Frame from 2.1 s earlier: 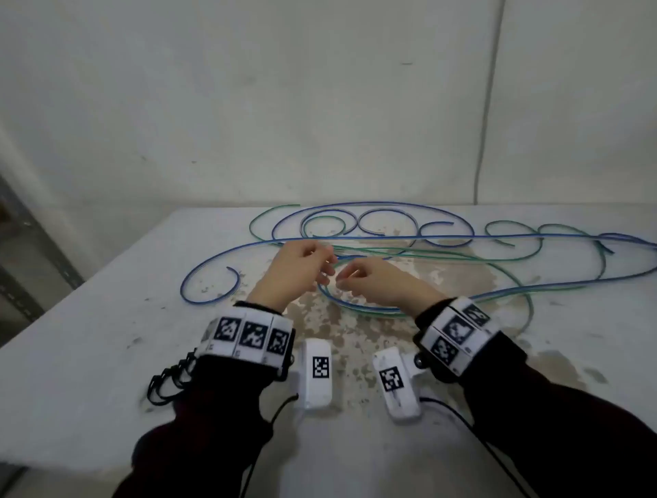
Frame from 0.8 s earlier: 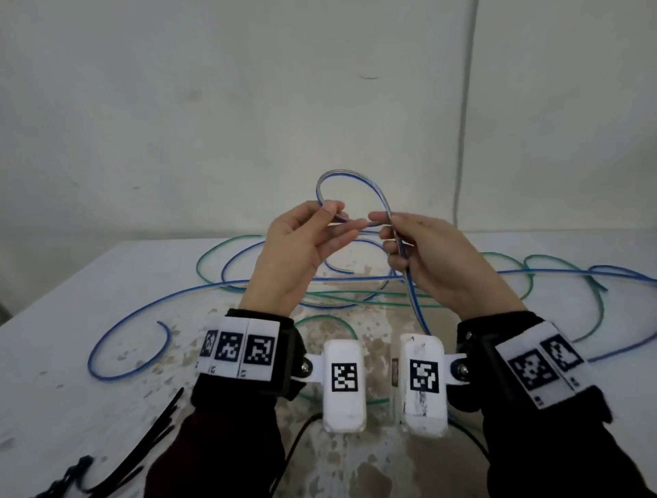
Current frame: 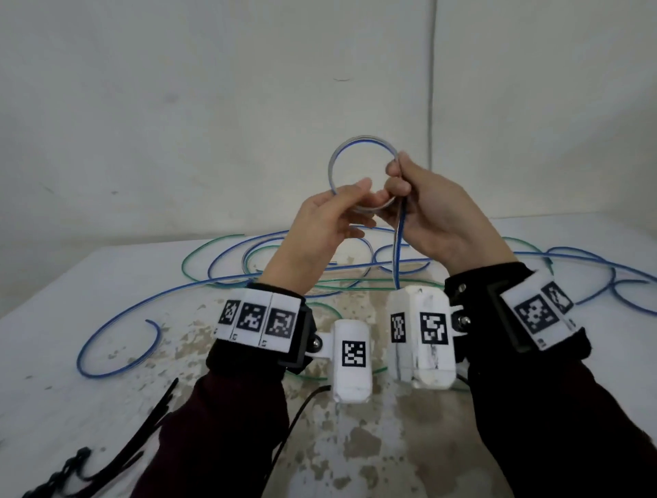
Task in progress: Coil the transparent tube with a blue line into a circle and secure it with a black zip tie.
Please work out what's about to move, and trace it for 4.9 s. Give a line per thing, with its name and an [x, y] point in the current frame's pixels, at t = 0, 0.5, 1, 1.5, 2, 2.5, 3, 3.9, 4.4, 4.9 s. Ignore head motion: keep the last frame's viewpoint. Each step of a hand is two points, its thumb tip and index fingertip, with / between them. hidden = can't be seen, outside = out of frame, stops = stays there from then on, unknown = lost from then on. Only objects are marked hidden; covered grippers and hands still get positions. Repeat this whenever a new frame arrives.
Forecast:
transparent tube with blue line: [366, 177] [334, 221] [318, 213] [327, 224] [316, 252] [326, 226] [313, 239] [324, 207] [326, 211] [330, 216]
left hand: [370, 185]/[378, 203] [349, 204]/[344, 223] [311, 190]/[314, 198] [313, 202]/[319, 210] [317, 220]/[316, 246] [316, 186]/[318, 217] [312, 203]/[304, 231] [306, 172]/[311, 202] [317, 177]/[312, 209] [317, 174]/[317, 207]
right hand: [398, 153]/[392, 171] [353, 191]/[352, 218] [344, 198]/[338, 214] [339, 192]/[340, 213] [315, 204]/[315, 242] [333, 185]/[333, 216] [339, 182]/[326, 217] [343, 170]/[337, 203] [342, 170]/[340, 201] [343, 167]/[345, 203]

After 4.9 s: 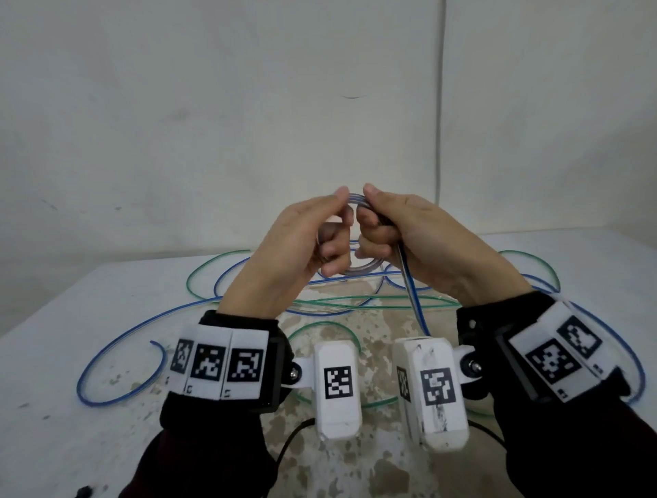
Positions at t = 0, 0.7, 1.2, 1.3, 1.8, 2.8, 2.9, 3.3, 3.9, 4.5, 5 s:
transparent tube with blue line: [353, 234] [352, 245] [340, 229] [344, 222] [359, 239] [341, 215] [333, 204] [340, 200] [342, 229] [328, 237] [267, 199]
left hand: [339, 191]/[340, 225] [341, 198]/[341, 235] [324, 179]/[307, 213] [325, 172]/[314, 211] [353, 188]/[332, 233] [325, 169]/[329, 208] [313, 159]/[324, 197] [313, 161]/[327, 198] [331, 188]/[331, 220] [334, 201]/[329, 228] [254, 157]/[257, 189]
right hand: [366, 183]/[370, 220] [359, 191]/[370, 231] [358, 187]/[351, 227] [365, 180]/[361, 219] [364, 182]/[379, 221] [366, 171]/[354, 214] [369, 167]/[356, 208] [374, 166]/[357, 201] [359, 179]/[366, 220] [347, 201]/[333, 238] [372, 233]/[372, 217]

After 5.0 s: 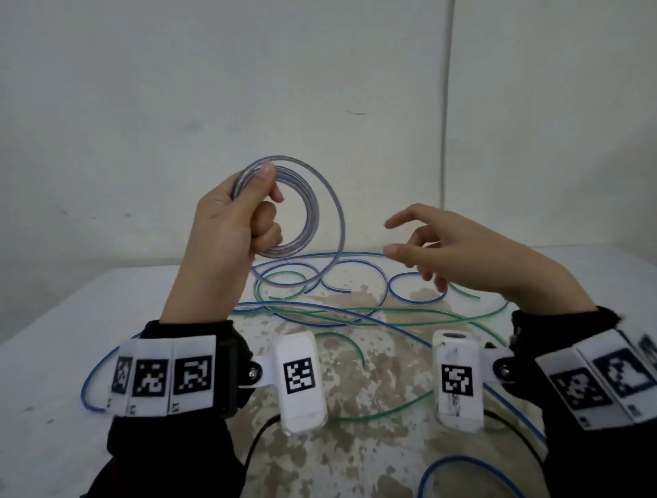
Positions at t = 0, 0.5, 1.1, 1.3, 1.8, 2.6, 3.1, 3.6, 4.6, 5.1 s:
transparent tube with blue line: [279, 211] [329, 243] [339, 222] [329, 223] [338, 220] [373, 221] [378, 206] [354, 263] [357, 263] [376, 220]
left hand: [268, 171]/[270, 201] [338, 210]/[331, 239] [338, 182]/[338, 215] [331, 182]/[338, 213] [334, 178]/[346, 209] [347, 215]/[367, 204] [348, 218]/[360, 222] [352, 201]/[362, 258] [360, 213]/[350, 249] [342, 186]/[356, 221]
right hand: [380, 246]/[379, 230] [377, 229]/[373, 233] [367, 213]/[353, 241] [357, 206]/[344, 241] [373, 190]/[363, 221] [396, 172]/[385, 208] [409, 173]/[394, 204] [361, 209]/[361, 250] [364, 208]/[352, 249] [401, 176]/[387, 209]

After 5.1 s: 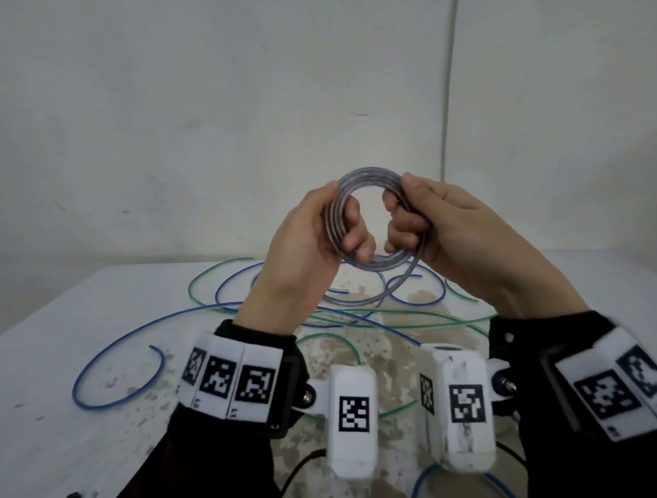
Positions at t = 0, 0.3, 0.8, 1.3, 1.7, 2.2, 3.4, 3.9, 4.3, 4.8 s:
transparent tube with blue line: [374, 220] [368, 264] [340, 198] [375, 261] [368, 286] [347, 231] [333, 247] [317, 240] [266, 301] [163, 432]
left hand: [339, 185]/[353, 220] [358, 226]/[357, 254] [301, 167]/[319, 195] [367, 218]/[368, 250] [387, 241]/[377, 250] [328, 183]/[324, 204] [331, 199]/[333, 204] [319, 188]/[316, 198] [204, 295]/[218, 308] outside/[96, 490]
right hand: [400, 176]/[385, 209] [369, 208]/[366, 242] [385, 189]/[351, 203] [379, 203]/[369, 237] [374, 177]/[350, 232] [373, 192]/[361, 226] [356, 207]/[339, 236] [346, 201]/[329, 240] [278, 245]/[277, 284] [166, 357]/[170, 409]

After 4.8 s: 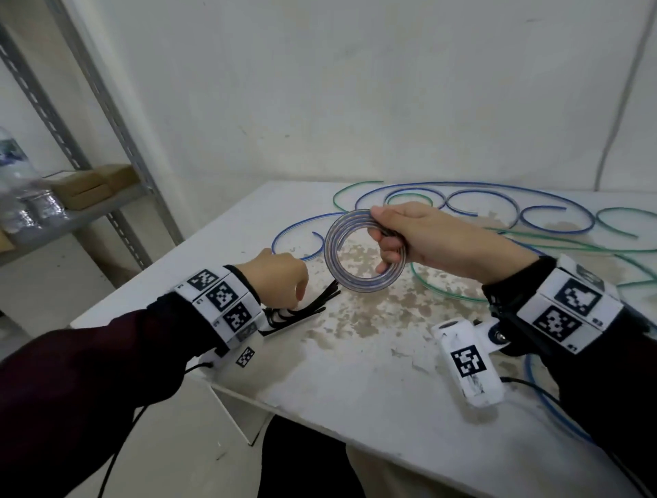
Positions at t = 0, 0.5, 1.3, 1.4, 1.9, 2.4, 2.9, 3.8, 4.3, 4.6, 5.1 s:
transparent tube with blue line: [364, 251] [365, 257] [375, 250] [395, 220] [581, 126] [542, 153] [501, 178] [488, 167] stops
black zip tie: hidden hidden [319, 235] [341, 205] [511, 98] [457, 154] [505, 164] [514, 128] [516, 131] stops
left hand: [295, 296]/[300, 298] [293, 296]/[298, 305] [304, 259]/[299, 259] [321, 225]/[320, 231] [476, 123]/[479, 126] [460, 151]/[448, 135] [485, 120]/[477, 128] [488, 114]/[485, 126] [498, 108]/[520, 99] [493, 109]/[510, 102] [499, 110]/[515, 108]
right hand: [367, 207]/[371, 235] [366, 213]/[372, 244] [375, 205]/[382, 233] [400, 174]/[402, 201] [628, 63]/[600, 111] [572, 99]/[560, 140] [514, 134]/[520, 170] [511, 108]/[505, 126] [518, 114]/[523, 149] stops

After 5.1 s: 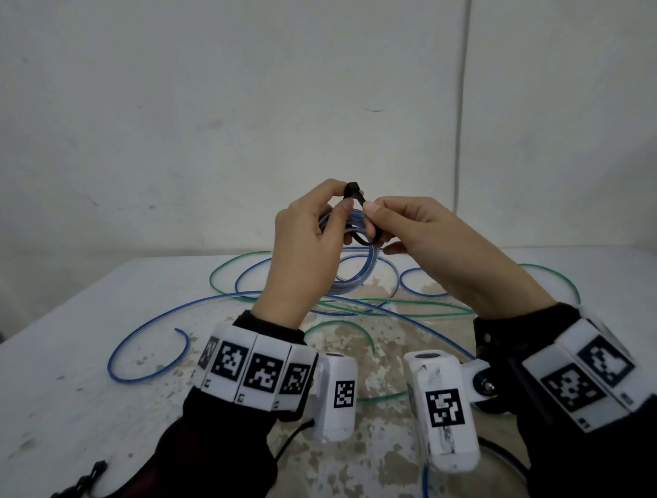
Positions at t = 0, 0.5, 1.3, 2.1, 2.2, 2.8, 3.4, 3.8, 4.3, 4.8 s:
transparent tube with blue line: [346, 249] [350, 250] [378, 275] [362, 266] [361, 266] [377, 270] [381, 262] [377, 261] [358, 244] [361, 234]
black zip tie: [368, 222] [373, 215] [402, 211] [377, 204] [380, 204] [407, 196] [414, 169] [417, 164] [352, 152] [365, 142]
left hand: [346, 197]/[362, 194] [356, 201]/[373, 203] [383, 214]/[403, 231] [361, 225]/[384, 220] [362, 227]/[385, 220] [379, 227]/[409, 227] [375, 210]/[414, 213] [406, 207]/[410, 218] [358, 192]/[367, 177] [338, 222]/[345, 229]
right hand: [363, 202]/[370, 239] [369, 194]/[366, 220] [412, 164]/[415, 174] [385, 203]/[369, 199] [383, 194]/[374, 202] [415, 169]/[415, 180] [399, 171]/[414, 185] [399, 174]/[413, 189] [382, 234]/[378, 222] [386, 210]/[377, 216]

